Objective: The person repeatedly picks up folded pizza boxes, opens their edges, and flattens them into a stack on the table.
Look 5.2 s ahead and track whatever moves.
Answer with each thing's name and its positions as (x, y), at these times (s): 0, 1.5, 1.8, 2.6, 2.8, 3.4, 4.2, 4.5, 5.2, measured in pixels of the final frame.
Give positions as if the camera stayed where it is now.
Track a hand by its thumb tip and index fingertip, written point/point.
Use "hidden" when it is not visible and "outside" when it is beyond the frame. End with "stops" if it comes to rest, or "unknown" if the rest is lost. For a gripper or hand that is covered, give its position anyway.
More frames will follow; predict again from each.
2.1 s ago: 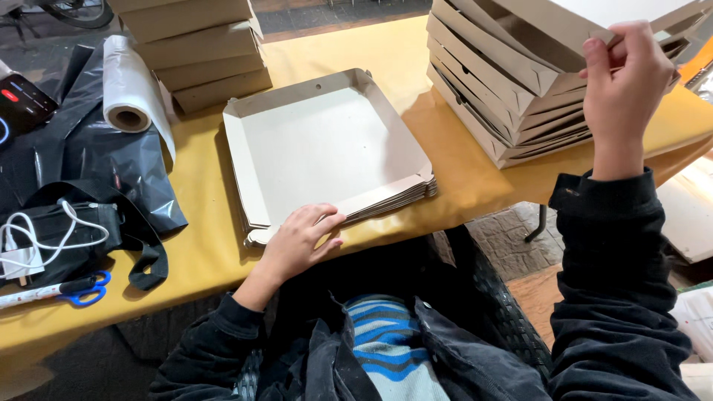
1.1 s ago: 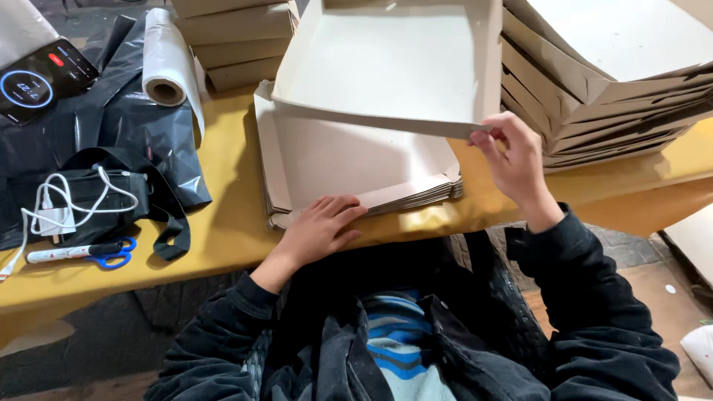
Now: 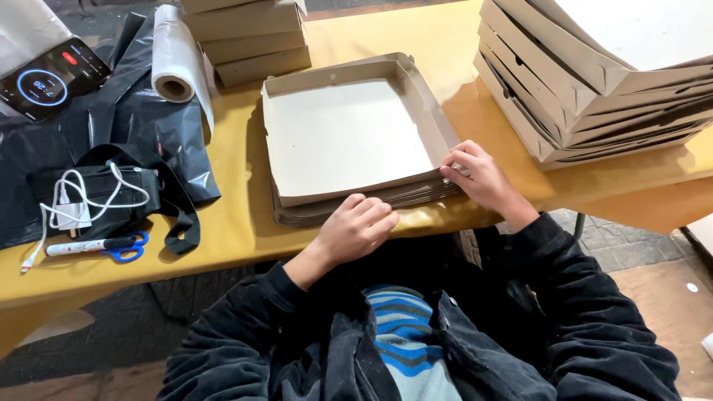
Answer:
cardboard pizza box tray: (356, 131) (357, 130) (356, 130) (355, 126) (359, 130) (365, 135) (362, 139) (358, 138) (377, 128)
left hand: (393, 224)/(397, 215) (409, 183)/(407, 167) (342, 199)/(341, 181) (307, 194)/(290, 187) (330, 200)/(312, 191) (386, 218)/(382, 217) (402, 216)/(400, 215) (401, 209)/(405, 208) (337, 191)/(336, 178)
right hand: (442, 171)/(444, 167) (454, 165)/(456, 159) (460, 160)/(460, 154) (460, 163)/(462, 144) (460, 163)/(468, 136) (450, 167)/(462, 137) (446, 175)/(444, 150) (429, 192)/(433, 155) (482, 156)/(468, 153)

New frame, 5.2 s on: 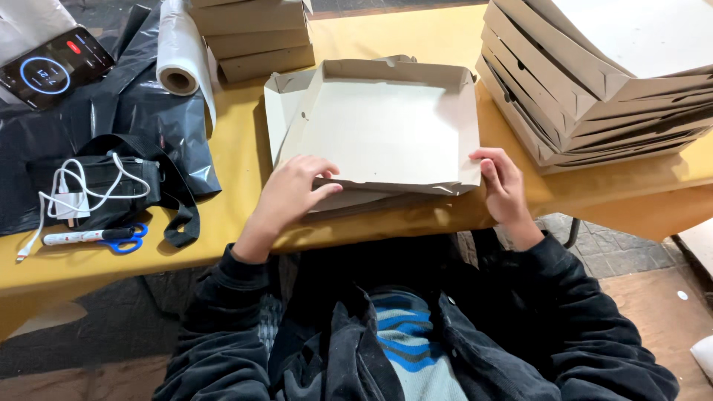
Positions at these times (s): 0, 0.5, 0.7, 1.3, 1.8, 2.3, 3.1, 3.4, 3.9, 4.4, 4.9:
cardboard pizza box tray: (381, 128) (385, 128) (381, 130) (376, 133) (377, 133) (373, 130) (372, 140) (372, 146) (389, 145) stops
left hand: (340, 189)/(338, 176) (305, 193)/(301, 191) (293, 198)/(300, 198) (299, 181)/(302, 188) (299, 185)/(306, 184) (303, 209)/(298, 204) (369, 232)/(364, 225) (374, 234)/(369, 225) (284, 165)/(291, 164) (294, 198)/(308, 201) (294, 179)/(309, 186)
right hand: (484, 159)/(470, 156) (488, 154)/(475, 139) (480, 156)/(472, 135) (455, 193)/(457, 148) (461, 192)/(458, 162) (464, 178)/(475, 141) (427, 210)/(420, 180) (414, 227)/(410, 204) (464, 182)/(459, 186) (488, 157)/(478, 161) (481, 159)/(473, 160)

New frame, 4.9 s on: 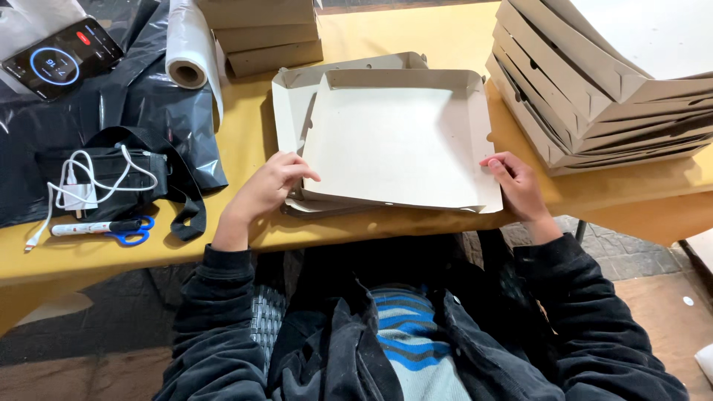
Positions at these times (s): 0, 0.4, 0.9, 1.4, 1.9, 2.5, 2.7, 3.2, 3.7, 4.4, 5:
cardboard pizza box tray: (399, 141) (399, 141) (397, 138) (394, 135) (376, 127) (373, 130) (374, 130) (378, 132) (372, 132) (381, 130) (381, 130)
grease-spotted cardboard pizza box tray: (644, 29) (644, 29) (644, 29) (644, 29) (644, 29) (644, 29) (644, 29) (644, 29) (644, 29) (644, 29) (679, 15)
left hand: (301, 175)/(316, 182) (311, 175)/(323, 181) (314, 178)/(322, 183) (314, 206)/(315, 188) (320, 204)/(313, 189) (312, 200)/(294, 174) (313, 200)/(295, 170) (310, 195)/(300, 168) (308, 195)/(299, 171) (354, 198)/(357, 191) (410, 213)/(416, 195)
right hand: (491, 159)/(483, 160) (490, 160)/(482, 160) (492, 163)/(486, 150) (487, 159)/(489, 139) (467, 141)/(462, 126) (456, 170)/(459, 132) (458, 173)/(463, 135) (461, 181)/(469, 143) (459, 174)/(463, 141) (539, 128)/(537, 113) (607, 25)/(618, 24)

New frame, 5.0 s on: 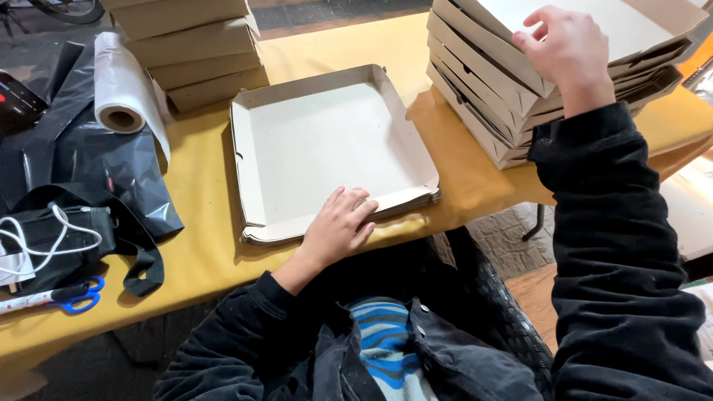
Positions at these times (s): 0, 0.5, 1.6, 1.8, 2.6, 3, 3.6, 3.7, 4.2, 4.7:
grease-spotted cardboard pizza box tray: (574, 17) (571, 6) outside outside (323, 141) stops
left hand: (371, 226)/(374, 208) (372, 225)/(374, 208) (370, 222)/(371, 207) (370, 223)/(371, 207) (375, 230)/(378, 220) (378, 231)/(382, 227) (413, 191)/(414, 182) (411, 187)/(413, 180) (410, 185)/(410, 175) (332, 199)/(329, 191)
right hand: (517, 31)/(526, 28) (515, 33)/(513, 34) outside (470, 21)/(473, 31) (381, 167)/(378, 168) (379, 194)/(380, 187) (419, 173)/(418, 157) (419, 173)/(417, 156) (420, 174)/(420, 155) (433, 172)/(422, 160)

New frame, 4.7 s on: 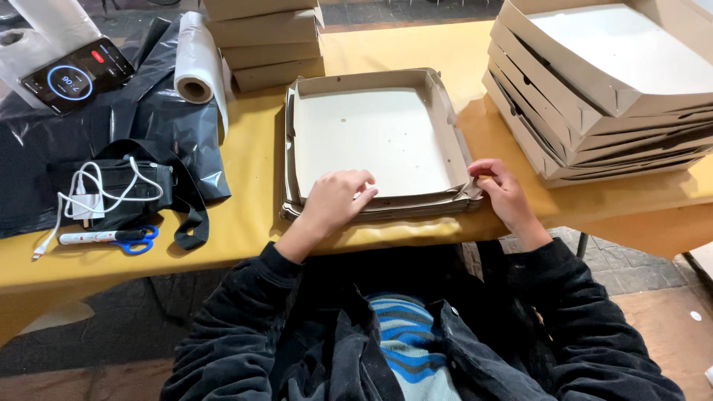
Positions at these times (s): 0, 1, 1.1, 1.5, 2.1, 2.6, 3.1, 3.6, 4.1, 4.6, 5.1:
grease-spotted cardboard pizza box tray: (374, 140) (374, 140) (372, 141) (374, 155) (393, 153) (390, 152) (392, 149) (403, 146) (415, 152) (403, 150) (390, 140)
left hand: (375, 192)/(373, 184) (299, 186)/(300, 186) (299, 186)/(301, 187) (334, 225)/(332, 224) (392, 238)/(400, 231) (397, 237)/(410, 229) (395, 237)/(403, 233) (382, 221)/(382, 209) (321, 202)/(312, 189) (319, 205)/(301, 195) (338, 212)/(323, 205)
right hand: (479, 181)/(470, 167) (471, 181)/(470, 174) (473, 178)/(471, 175) (490, 169)/(481, 158) (477, 179)/(514, 134) (450, 197)/(476, 144) (437, 207)/(462, 153) (472, 197)/(480, 150) (504, 180)/(510, 146) (517, 163)/(511, 142) (495, 173)/(508, 142)

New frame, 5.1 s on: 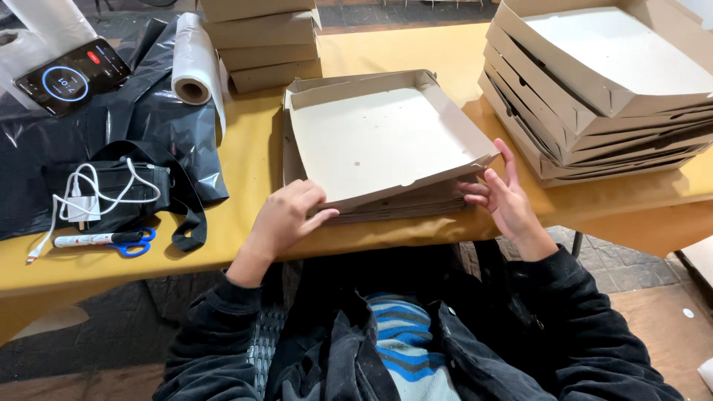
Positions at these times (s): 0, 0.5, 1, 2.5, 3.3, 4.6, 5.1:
grease-spotted cardboard pizza box tray: (387, 140) (394, 151) (396, 149) (409, 168) (387, 152) stops
left hand: (335, 212)/(320, 206) (337, 221)/(345, 223) (344, 219)/(351, 217) (323, 201)/(314, 171) (331, 208)/(305, 202) (304, 202)/(315, 206) (307, 203)/(324, 202)
right hand: (490, 173)/(503, 142) (487, 173)/(526, 140) (477, 179)/(509, 139) (495, 188)/(492, 172) (517, 163)/(514, 138) (494, 170)/(491, 149) (493, 171)/(490, 150)

